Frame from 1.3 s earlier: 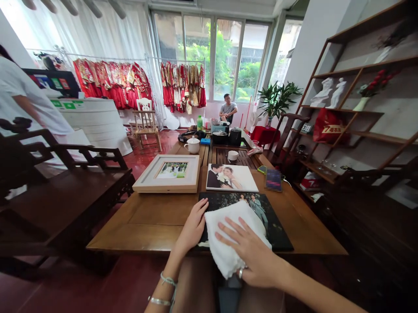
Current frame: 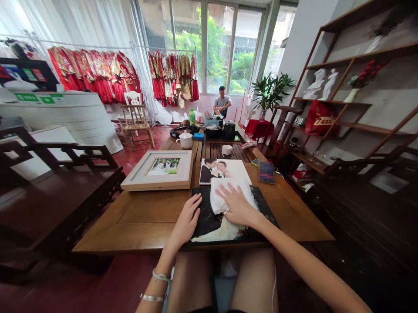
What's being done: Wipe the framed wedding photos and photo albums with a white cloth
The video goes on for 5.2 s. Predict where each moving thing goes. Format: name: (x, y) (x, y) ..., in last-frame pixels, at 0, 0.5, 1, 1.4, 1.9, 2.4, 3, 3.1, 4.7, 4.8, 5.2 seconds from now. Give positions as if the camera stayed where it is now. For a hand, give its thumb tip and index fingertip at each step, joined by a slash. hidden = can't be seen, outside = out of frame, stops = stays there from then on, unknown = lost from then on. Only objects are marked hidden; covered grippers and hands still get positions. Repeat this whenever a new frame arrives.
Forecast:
white cloth: (232, 197) (252, 208) (257, 207) (257, 209) (260, 204) (240, 206) (232, 247) (244, 220) (238, 186) (248, 188) (229, 236)
right hand: (227, 212)/(217, 191) (257, 230)/(237, 204) (263, 232)/(242, 204) (263, 231)/(242, 205) (268, 228)/(248, 202) (250, 226)/(228, 204) (246, 286)/(215, 246) (256, 246)/(231, 218) (235, 194)/(229, 187) (244, 197)/(237, 185) (240, 273)/(211, 239)

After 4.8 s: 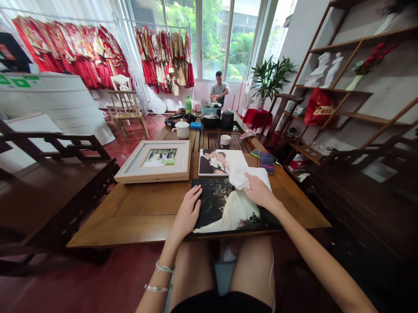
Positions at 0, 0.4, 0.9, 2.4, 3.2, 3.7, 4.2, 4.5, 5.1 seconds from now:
white cloth: (249, 179) (231, 227) (248, 185) (259, 184) (251, 185) (252, 182) (253, 178) (252, 227) (266, 199)
right hand: (245, 188)/(237, 176) (243, 263)/(213, 231) (236, 194)/(234, 179) (254, 196)/(246, 179) (244, 198)/(235, 183) unknown

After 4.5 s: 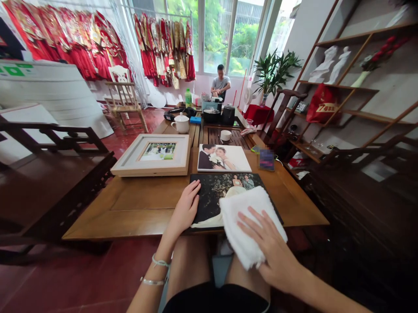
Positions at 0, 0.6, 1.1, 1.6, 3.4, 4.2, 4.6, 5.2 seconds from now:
white cloth: (250, 223) (265, 196) (233, 192) (234, 214) (232, 174) (251, 200) (234, 191) (261, 188)
right hand: (262, 257)/(236, 224) (271, 218)/(253, 193) (241, 212)/(222, 191) (238, 241)/(219, 212) (231, 182)/(225, 172) (251, 220)/(237, 195) (225, 209)/(219, 185) (260, 203)/(249, 184)

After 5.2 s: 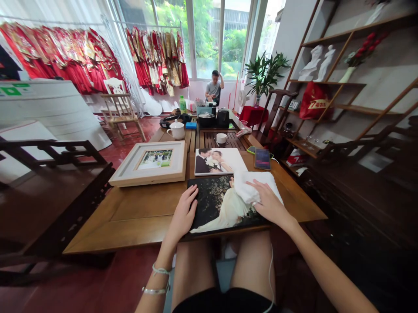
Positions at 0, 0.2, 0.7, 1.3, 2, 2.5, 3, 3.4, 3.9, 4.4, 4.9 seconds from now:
white cloth: (257, 188) (236, 183) (253, 180) (232, 195) (238, 215) (264, 196) (222, 206) (258, 187) (230, 191) (237, 176) (216, 176)
right hand: (257, 202)/(245, 184) (231, 195)/(223, 180) (250, 191)/(240, 177) (234, 214)/(219, 194) (236, 246)/(221, 211) (262, 213)/(250, 192) (216, 230)/(203, 205) (252, 197)/(245, 182) (228, 206)/(217, 190) (225, 183)/(227, 180) (209, 184)/(210, 178)

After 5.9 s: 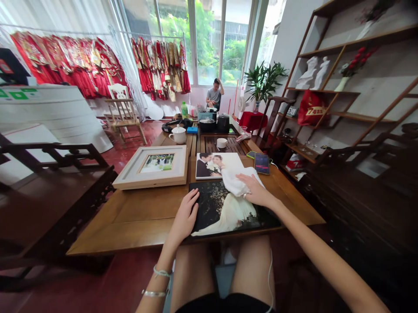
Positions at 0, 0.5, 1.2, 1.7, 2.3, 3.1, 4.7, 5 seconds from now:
white cloth: (241, 181) (251, 225) (240, 215) (246, 181) (258, 211) (229, 217) (212, 182) (236, 177)
right hand: (245, 195)/(233, 181) (266, 252)/(244, 234) (254, 231)/(232, 213) (250, 191)/(242, 179) (273, 231)/(253, 212) (241, 242)/(218, 222) (213, 192)/(207, 184) (231, 185)/(226, 181)

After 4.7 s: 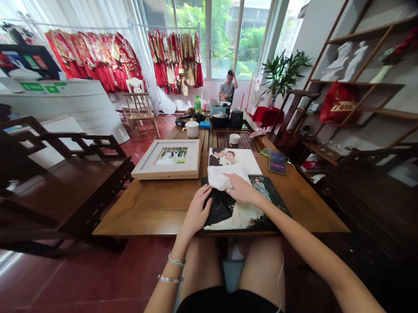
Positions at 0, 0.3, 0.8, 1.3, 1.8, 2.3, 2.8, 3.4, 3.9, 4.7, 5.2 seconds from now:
white cloth: (226, 177) (251, 175) (235, 203) (242, 183) (244, 211) (245, 189) (254, 193) (239, 220) (246, 185) (237, 215) (232, 183)
right hand: (226, 188)/(220, 179) (246, 183)/(240, 178) (228, 223)/(217, 203) (229, 194)/(226, 182) (243, 234)/(230, 209) (240, 206)/(231, 191) (251, 208)/(241, 187) (245, 248)/(222, 217) (237, 199)/(232, 179) (218, 239)/(218, 208) (223, 187)/(217, 184)

